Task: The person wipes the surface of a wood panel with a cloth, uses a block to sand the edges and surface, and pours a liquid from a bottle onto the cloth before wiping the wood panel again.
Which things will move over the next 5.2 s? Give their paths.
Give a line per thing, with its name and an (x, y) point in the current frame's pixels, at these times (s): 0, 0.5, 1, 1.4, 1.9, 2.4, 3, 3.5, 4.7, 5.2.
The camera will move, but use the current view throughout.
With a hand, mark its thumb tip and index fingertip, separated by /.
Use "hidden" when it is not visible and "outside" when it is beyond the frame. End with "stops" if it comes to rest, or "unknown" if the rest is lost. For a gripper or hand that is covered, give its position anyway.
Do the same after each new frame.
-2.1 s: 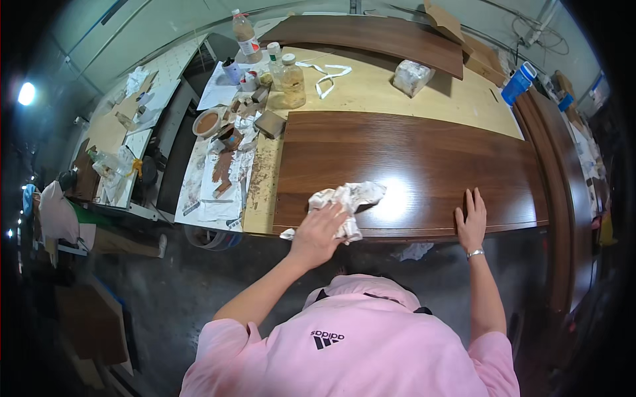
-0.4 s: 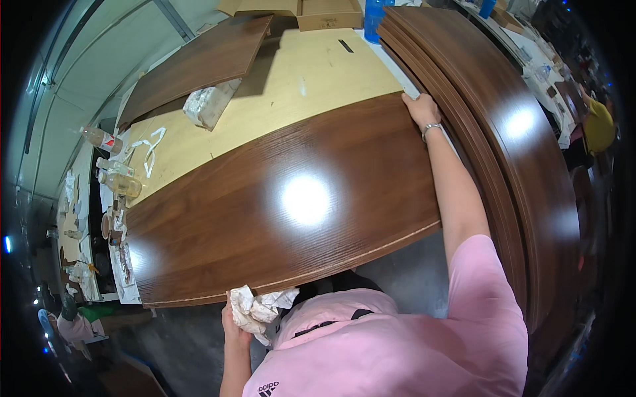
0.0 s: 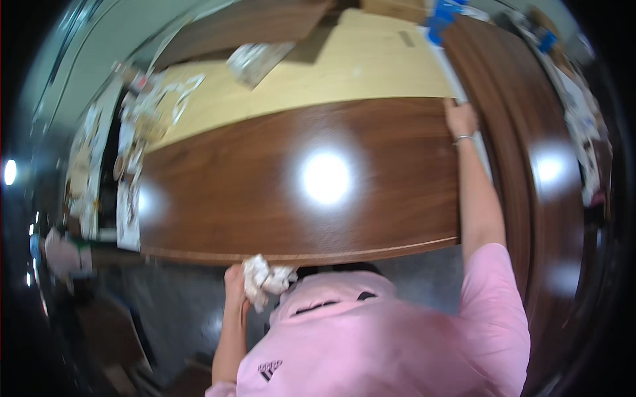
stained white cloth: (264, 280) (273, 273) (266, 254) (321, 161) (341, 159) (348, 156) (342, 155) (327, 153) (367, 130) (361, 131)
glossy brown wood panel: (313, 181) (305, 183) (302, 165) stops
thin metal scraper blade: hidden hidden hidden hidden hidden (137, 212) (154, 231) (169, 243) (234, 254) (252, 253)
left hand: (248, 262)/(255, 268) (256, 256)/(264, 263) (249, 239)/(254, 241) (144, 217)/(144, 214) (158, 212)/(157, 207) (149, 211)/(149, 212) (151, 237)/(152, 236) (169, 249)/(167, 247) (238, 255)/(241, 258) (264, 257)/(267, 264)
right hand: (446, 100)/(458, 110) (457, 95)/(471, 102) (284, 251)/(285, 198) (318, 166)/(308, 149) (332, 164)/(324, 146) (337, 163)/(330, 142) (330, 161)/(325, 142) (322, 163)/(309, 147) (364, 137)/(359, 123) (359, 138)/(355, 124)

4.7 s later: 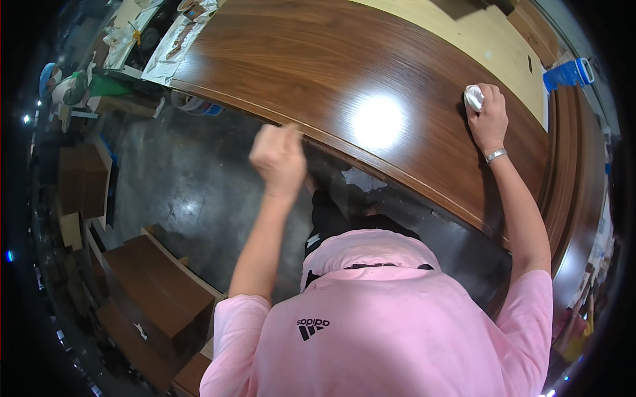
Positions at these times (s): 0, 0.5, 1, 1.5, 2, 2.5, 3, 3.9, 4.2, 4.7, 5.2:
stained white cloth: (474, 97) (469, 95) (468, 94) (472, 96) (458, 91) (379, 119) (383, 121) (357, 40) (345, 47) (377, 73) (376, 76)
thin metal scraper blade: (292, 127) (315, 135) (337, 144) (322, 144) (304, 124) (219, 99) (193, 64) hidden hidden hidden hidden
gray-brown sanding block: (222, 2) (222, 2) (222, 2) (222, 2) (222, 2) (222, 2) (222, 2) outside (335, 104) (307, 117) (399, 172)
left hand: (297, 131)/(298, 135) (330, 146)/(328, 155) (332, 152)/(331, 148) (324, 151)/(322, 145) (304, 131)/(300, 125) (217, 106)/(215, 102) (190, 63)/(190, 62) outside (288, 92)/(309, 84) (380, 65)/(398, 59) (381, 66)/(395, 60)
right hand: (472, 100)/(477, 86) (468, 98)/(474, 85) (467, 98)/(473, 84) (470, 101)/(475, 86) (456, 96)/(464, 73) (326, 141)/(328, 133) (333, 152)/(338, 138) (297, 73)/(335, 46) (337, 92)/(374, 87) (282, 126)/(289, 110) (376, 171)/(394, 167)

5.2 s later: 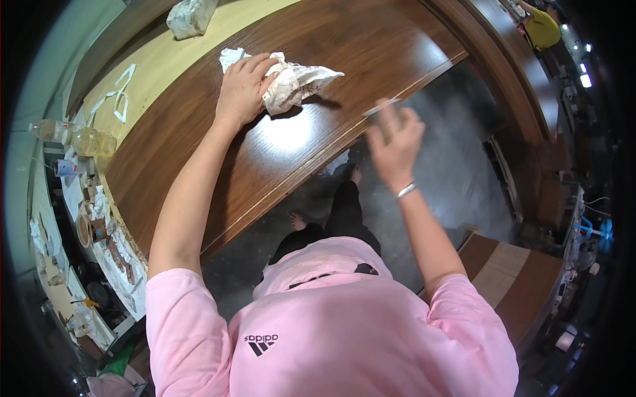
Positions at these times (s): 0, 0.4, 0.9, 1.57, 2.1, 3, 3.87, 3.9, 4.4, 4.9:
stained white cloth: (284, 83) (282, 83) (278, 84) (283, 84) (285, 83) (284, 84) (253, 83) (253, 83) (255, 81) (273, 68)
gray-brown sanding block: (382, 109) (377, 107) (376, 152) (369, 170) (347, 149) (271, 202) (325, 137) (320, 133) (111, 225) (122, 221)
left hand: (275, 75)/(274, 61) (271, 77)/(271, 62) (267, 78)/(268, 64) (273, 77)/(271, 63) (274, 76)/(272, 62) (272, 77)/(271, 64) (282, 118)/(274, 91) (288, 137)/(282, 108) (118, 217)/(103, 224) (134, 274)/(127, 270)
right hand: (371, 127)/(379, 110) (372, 126)/(373, 104) (396, 136)/(375, 118) (370, 166)/(358, 138) (369, 132)/(370, 118) (277, 217)/(263, 191) (312, 170)/(314, 117) (313, 157)/(320, 102) (268, 81)/(248, 50) (282, 71)/(280, 55)

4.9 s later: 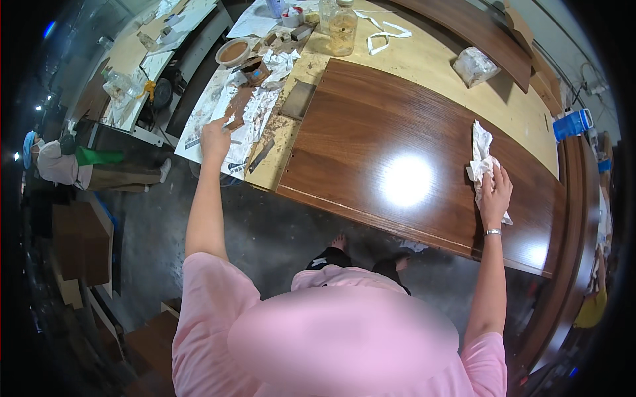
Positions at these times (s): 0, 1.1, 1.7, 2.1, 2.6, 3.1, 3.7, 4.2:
stained white cloth: (484, 167) (499, 194) (479, 181) (479, 182) (428, 143) (428, 150) (428, 144) (428, 144)
small folded sandpaper piece: (227, 123) (511, 273) (491, 271) (467, 260) (396, 233) (367, 228) (434, 239) (320, 170)
left hand: (227, 129)/(226, 119) (492, 206)/(508, 189) (483, 180)/(489, 163) (484, 179)/(487, 164) (432, 139)/(433, 122) (433, 146)/(432, 122) (328, 211)/(325, 200) (316, 190)/(309, 174)
right hand: (487, 176)/(494, 166) (508, 273)/(514, 269) (491, 269)/(499, 266) (465, 263)/(477, 258) (395, 243)/(403, 233) (372, 243)/(375, 234) (432, 248)/(442, 235) (402, 215)/(413, 190)

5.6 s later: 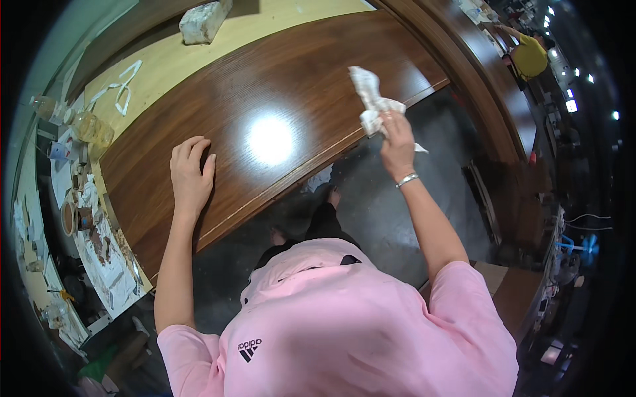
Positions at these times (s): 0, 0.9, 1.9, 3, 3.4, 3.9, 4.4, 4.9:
stained white cloth: (379, 109) (408, 84) (386, 69) (408, 86) (418, 88) (418, 78) (391, 31) (394, 30)
glossy brown wood panel: (268, 124) (294, 101) (312, 97) (346, 81) (356, 77) (361, 72) (363, 64) (366, 61)
left hand: (211, 157)/(207, 145) (303, 191)/(301, 196) (284, 186)/(300, 191) (395, 107)/(406, 86) (412, 106)/(416, 89) (406, 82)/(410, 70) (389, 38)/(388, 37) (394, 42)/(393, 33)
right hand: (390, 133)/(383, 113) (420, 107)/(417, 91) (401, 87)/(393, 74) (425, 65)/(426, 66) (420, 68)/(422, 77) stops

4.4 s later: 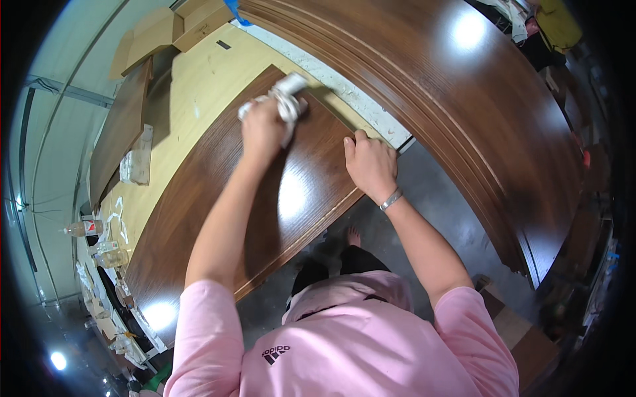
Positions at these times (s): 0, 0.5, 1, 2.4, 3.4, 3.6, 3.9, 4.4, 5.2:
stained white cloth: (281, 103) (299, 86) (346, 142) (232, 291) (232, 326) (235, 338) (226, 340) (218, 253) (301, 72)
glossy brown wood panel: (238, 198) (241, 193) (234, 194) (224, 216) (214, 240) (215, 245) (221, 226) (322, 143) (456, 81)
left hand: (288, 111)/(286, 111) (310, 102)/(302, 88) (347, 171)/(347, 136) (243, 298)/(230, 291) (214, 317)/(215, 313) (214, 330)/(212, 325) (205, 330)/(205, 321) (203, 223)/(203, 211) (307, 37)/(307, 41)
right hand: (347, 139)/(357, 145) (350, 141)/(360, 147) (365, 128)/(368, 128) (378, 107)/(386, 110) (321, 55)/(339, 49) (286, 54)/(307, 56) (328, 4)/(352, 13) (584, 170)/(583, 165) (573, 161)/(574, 172)

